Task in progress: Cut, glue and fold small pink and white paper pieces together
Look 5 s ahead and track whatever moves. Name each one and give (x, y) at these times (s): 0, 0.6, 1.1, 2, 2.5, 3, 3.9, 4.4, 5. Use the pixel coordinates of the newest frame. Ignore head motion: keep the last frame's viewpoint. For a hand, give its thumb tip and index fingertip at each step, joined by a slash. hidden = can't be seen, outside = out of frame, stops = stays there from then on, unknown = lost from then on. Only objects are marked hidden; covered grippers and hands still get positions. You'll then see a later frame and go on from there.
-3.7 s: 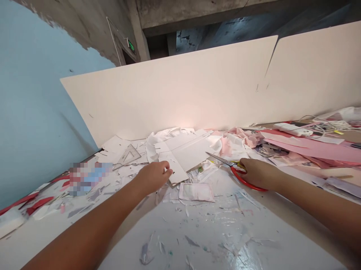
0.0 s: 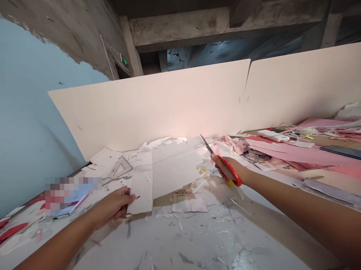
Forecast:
red and yellow scissors: (221, 164) (213, 167) (212, 166) (222, 162) (222, 167) stops
white cardboard pattern sheet: (168, 170) (161, 162) (157, 167) (153, 169) (141, 173) (139, 173) stops
small brass buckle: (193, 179) (193, 179) (193, 179) (193, 179) (193, 179) (193, 179) (195, 174) (197, 176) (200, 170)
left hand: (137, 194)/(129, 201) (198, 166)/(193, 154) (196, 169)/(192, 154) (187, 168)/(189, 163) (180, 167)/(182, 166) (184, 174)/(185, 175) (181, 165)/(185, 164) (193, 174)/(194, 176) (191, 209)/(190, 191)
right hand: (211, 154)/(219, 168) (201, 160)/(209, 171) (201, 160)/(210, 172) (218, 161)/(226, 166) (219, 162)/(221, 158) unknown

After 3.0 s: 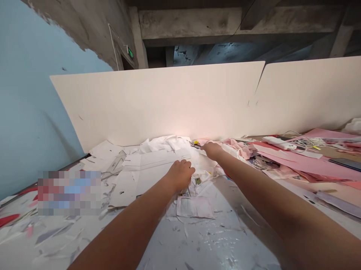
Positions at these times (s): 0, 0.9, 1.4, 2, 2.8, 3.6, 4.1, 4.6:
small pale pink piece: (195, 207) (195, 207) (195, 207) (198, 207) (195, 200) stops
small brass buckle: (198, 181) (202, 176) (203, 178) (206, 172) (203, 189) stops
left hand: (189, 176)/(190, 176) (188, 166)/(192, 165) (201, 176)/(201, 179) (200, 214)/(197, 195) (197, 211)/(193, 197) (191, 210)/(193, 203) (191, 208)/(194, 202) (197, 202)/(187, 194)

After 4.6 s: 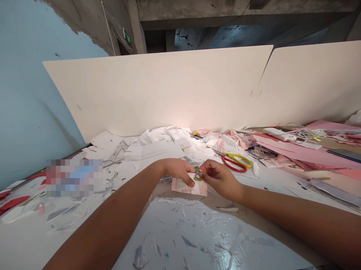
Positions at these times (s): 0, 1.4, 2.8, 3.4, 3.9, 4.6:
small pale pink piece: (190, 186) (190, 179) (195, 175) (195, 175) (195, 178) (197, 174)
small brass buckle: (198, 175) (199, 171) (203, 167) (202, 168) (202, 170) (203, 167)
left hand: (194, 186)/(185, 179) (193, 177)/(193, 176) (200, 172)/(200, 166) (200, 171)/(199, 167) (201, 176)/(200, 171) (202, 173)/(201, 167)
right hand: (200, 172)/(201, 173) (199, 188)/(193, 169) (201, 167)/(205, 165) (201, 168)/(203, 167) (200, 171)/(205, 171) (202, 170)/(203, 166)

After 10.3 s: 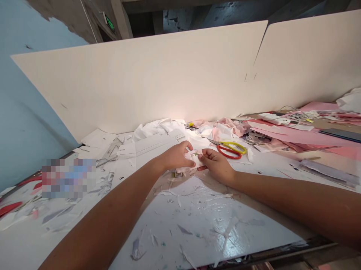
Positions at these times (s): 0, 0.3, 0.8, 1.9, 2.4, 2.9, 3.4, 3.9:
small brass buckle: (195, 154) (193, 154) (191, 153) (189, 148) (191, 149) (193, 152) (194, 153) (198, 149)
left hand: (195, 165)/(192, 152) (194, 164)/(190, 152) (192, 163)/(188, 152) (191, 159)/(187, 150) (192, 159)/(188, 150) (194, 164)/(191, 153) (193, 159)/(190, 156) (187, 156)/(186, 149)

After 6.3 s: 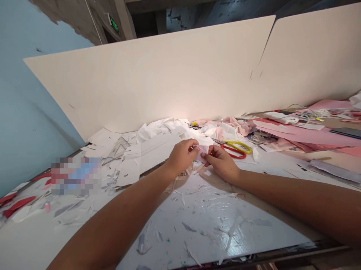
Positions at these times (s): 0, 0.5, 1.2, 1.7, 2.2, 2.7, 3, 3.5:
small pale pink piece: (202, 151) (201, 154) (195, 148) (201, 152) (207, 172) (206, 181) (204, 181) (199, 185)
small brass buckle: hidden hidden hidden hidden hidden (211, 185) (208, 184) (193, 188)
left hand: (197, 149)/(199, 147) (189, 141)/(189, 148) (193, 149)/(193, 141) (200, 151)/(201, 149) (199, 150)/(200, 151) (199, 186)/(210, 181) (188, 177)/(198, 181) (183, 185)/(195, 188)
right hand: (202, 155)/(209, 156) (202, 155)/(209, 156) (203, 153)/(204, 151) (200, 156)/(200, 152) (200, 152)/(202, 153) (220, 178)/(208, 173) (220, 192)/(204, 179) (216, 195)/(205, 185)

